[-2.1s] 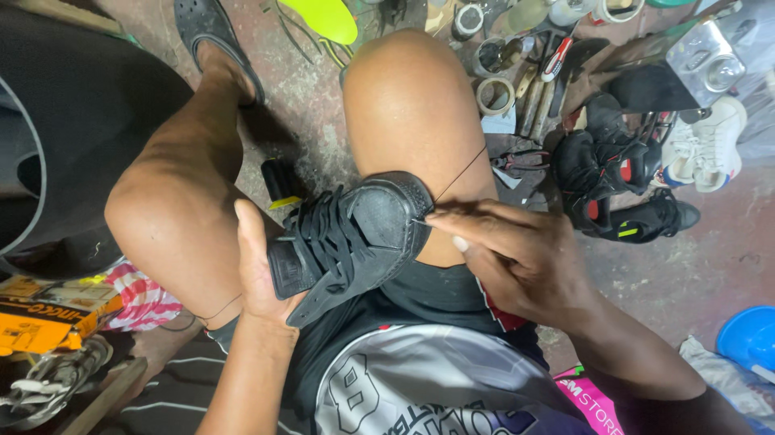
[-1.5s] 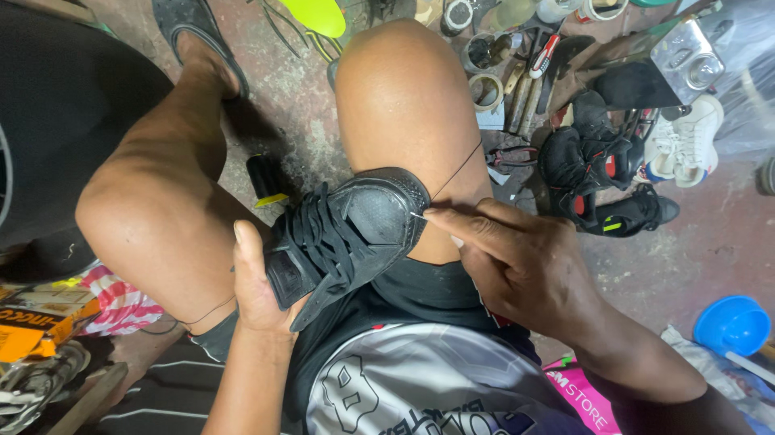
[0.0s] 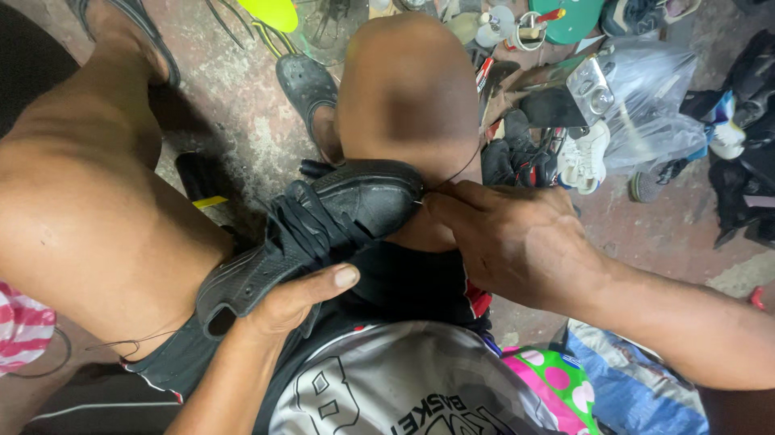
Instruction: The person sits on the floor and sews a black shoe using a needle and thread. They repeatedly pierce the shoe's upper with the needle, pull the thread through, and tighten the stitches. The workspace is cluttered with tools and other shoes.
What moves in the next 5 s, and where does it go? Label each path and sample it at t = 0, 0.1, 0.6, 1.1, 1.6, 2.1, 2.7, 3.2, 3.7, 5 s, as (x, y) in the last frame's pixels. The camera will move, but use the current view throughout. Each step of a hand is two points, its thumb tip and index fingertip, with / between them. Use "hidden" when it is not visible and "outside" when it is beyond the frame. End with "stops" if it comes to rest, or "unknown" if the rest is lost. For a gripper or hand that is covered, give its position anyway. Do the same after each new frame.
black lace-up sneaker: (309, 238) (308, 238) (306, 236) (307, 238) (330, 263) (341, 259) (352, 244) (341, 226) (336, 229) (323, 235)
wooden-handled stitching awl: (454, 210) (452, 210) (447, 205) (446, 207) (514, 231) (514, 231) (514, 231) (514, 231) (514, 231) (483, 198)
black sewing thread: (465, 167) (465, 167) (465, 167) (465, 167) (465, 167) (482, 185) (498, 175) (479, 169) (457, 167) (482, 155)
left hand: (346, 276)/(348, 212) (350, 276)/(350, 213) (357, 273)/(356, 224) (355, 273)/(355, 218) (274, 368)/(283, 331) (133, 417)/(130, 420) (321, 324)/(308, 324) (319, 303)/(318, 298) (326, 300)/(325, 273) (302, 236)/(305, 193)
right hand: (465, 231)/(433, 202) (461, 230)/(431, 200) (451, 225)/(433, 203) (428, 206)/(437, 196) (353, 381)/(380, 313) (362, 300)/(392, 295) (365, 291)/(398, 285) (346, 312)/(353, 295) (366, 342)/(355, 303) (502, 204)/(484, 203)

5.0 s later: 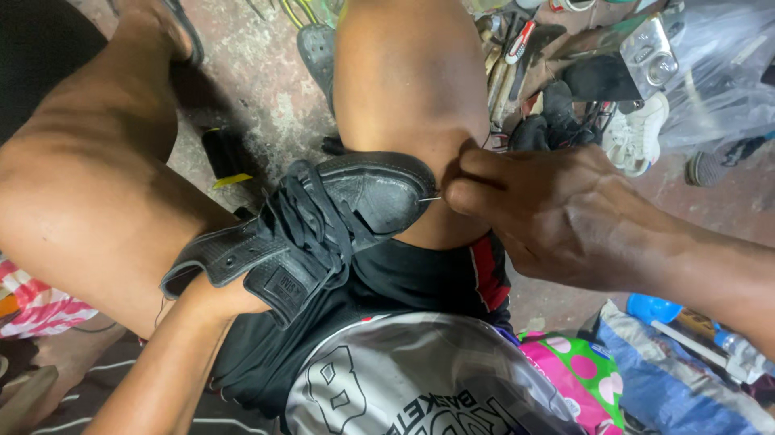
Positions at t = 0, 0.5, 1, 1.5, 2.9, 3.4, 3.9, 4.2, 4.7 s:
wooden-handled stitching awl: (472, 196) (459, 193) (474, 212) (466, 205) (470, 208) (488, 196) (483, 197) (472, 202) (485, 187)
black sewing thread: (484, 143) (482, 140) (481, 147) (487, 147) (489, 153) (481, 170) (484, 163) (486, 151) (468, 165)
left hand: (287, 230)/(288, 186) (296, 263)/(312, 244) (297, 267)/(303, 228) (299, 274)/(308, 244) (299, 216)/(314, 182) (317, 233)/(328, 195) (290, 265)/(301, 229) (294, 264)/(306, 233) (282, 281)/(296, 252)
right hand: (494, 203)/(473, 201) (485, 210)/(459, 197) (464, 216)/(467, 210) (457, 218)/(474, 209) (457, 212)/(464, 194) (452, 214)/(514, 202) (450, 208)/(493, 186) (443, 209)/(467, 186) (458, 203)/(500, 183)

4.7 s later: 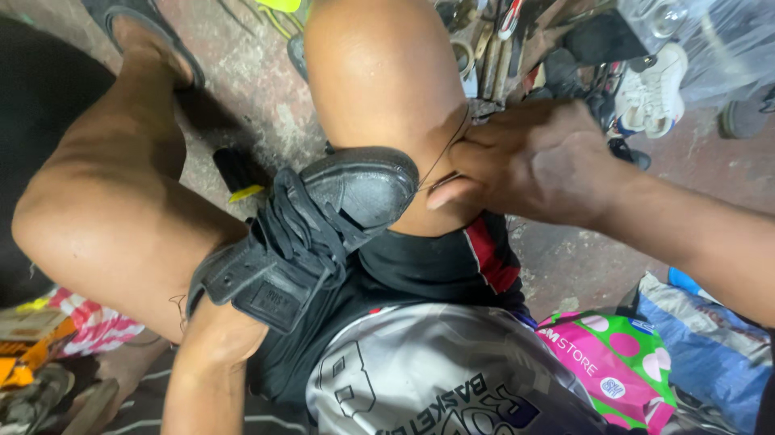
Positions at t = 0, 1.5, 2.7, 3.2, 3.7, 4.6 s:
black lace-up sneaker: (303, 234) (271, 268) (271, 268) (271, 268) (279, 284) (305, 254)
wooden-handled stitching awl: (465, 173) (470, 204) (477, 205) (487, 190) (476, 184) (476, 177)
black sewing thread: (443, 152) (445, 191) (455, 187) (457, 189) (449, 171) (166, 367)
left hand: (288, 286)/(298, 257) (436, 231)/(438, 156) (445, 245)/(438, 164) (222, 329)/(195, 336) (289, 311)/(276, 306) (191, 363)/(195, 349)
right hand: (439, 192)/(480, 166) (457, 220)/(468, 194) (488, 198)/(483, 155) (448, 218)/(460, 144) (417, 208)/(432, 140) (422, 201)/(439, 146)

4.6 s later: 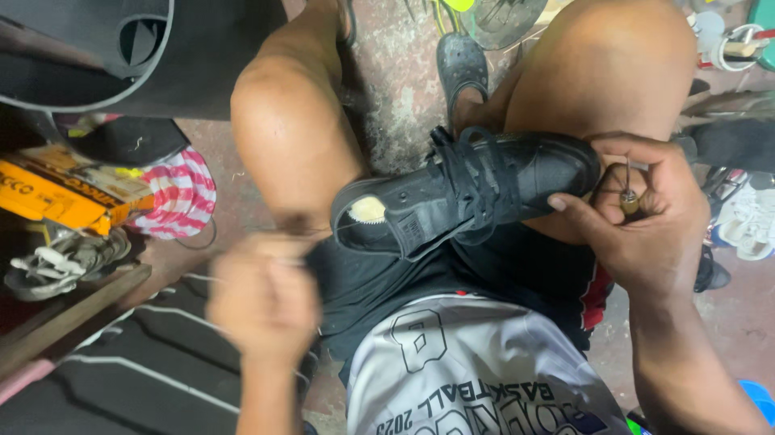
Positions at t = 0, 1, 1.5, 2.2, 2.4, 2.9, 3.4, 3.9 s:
black lace-up sneaker: (466, 193) (473, 183) (532, 162) (509, 159) (511, 160) (482, 169) (481, 175) (489, 166)
wooden-handled stitching awl: (628, 196) (600, 207) (629, 203) (608, 191) (607, 192) (768, 163) (632, 200) (623, 198)
black sewing thread: (309, 236) (561, 196) (607, 156) (614, 158) stops
left hand: (295, 250)/(305, 240) (365, 215)/(351, 222) (383, 232)/(383, 221) (382, 280)/(359, 208) (393, 253)/(412, 200) (384, 113)/(429, 136) (382, 117)/(431, 141) (398, 148)/(431, 145)
right hand: (558, 199)/(604, 155) (556, 214)/(581, 188) (581, 194)/(583, 204) (567, 167)/(577, 178) (563, 168)/(570, 180) outside/(746, 131) (609, 207)/(599, 176) (611, 211)/(597, 173)

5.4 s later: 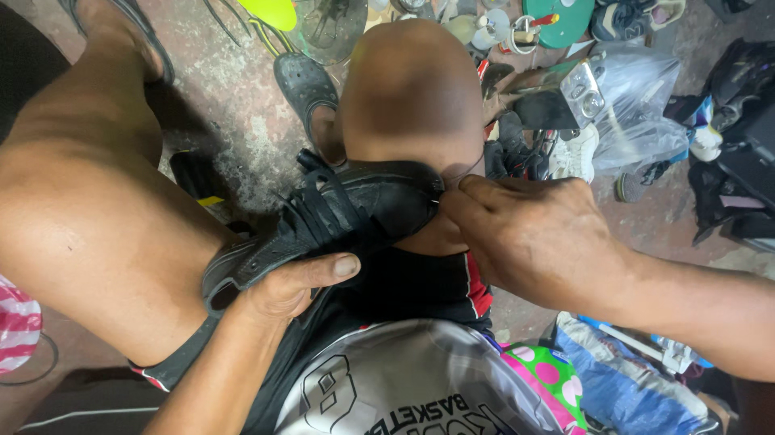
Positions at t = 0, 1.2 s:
black lace-up sneaker: (321, 224) (337, 239)
wooden-handled stitching awl: (470, 208) (522, 228)
left hand: (347, 267)/(368, 202) (122, 381)/(120, 382)
right hand: (475, 231)/(462, 213) (314, 333)/(338, 298)

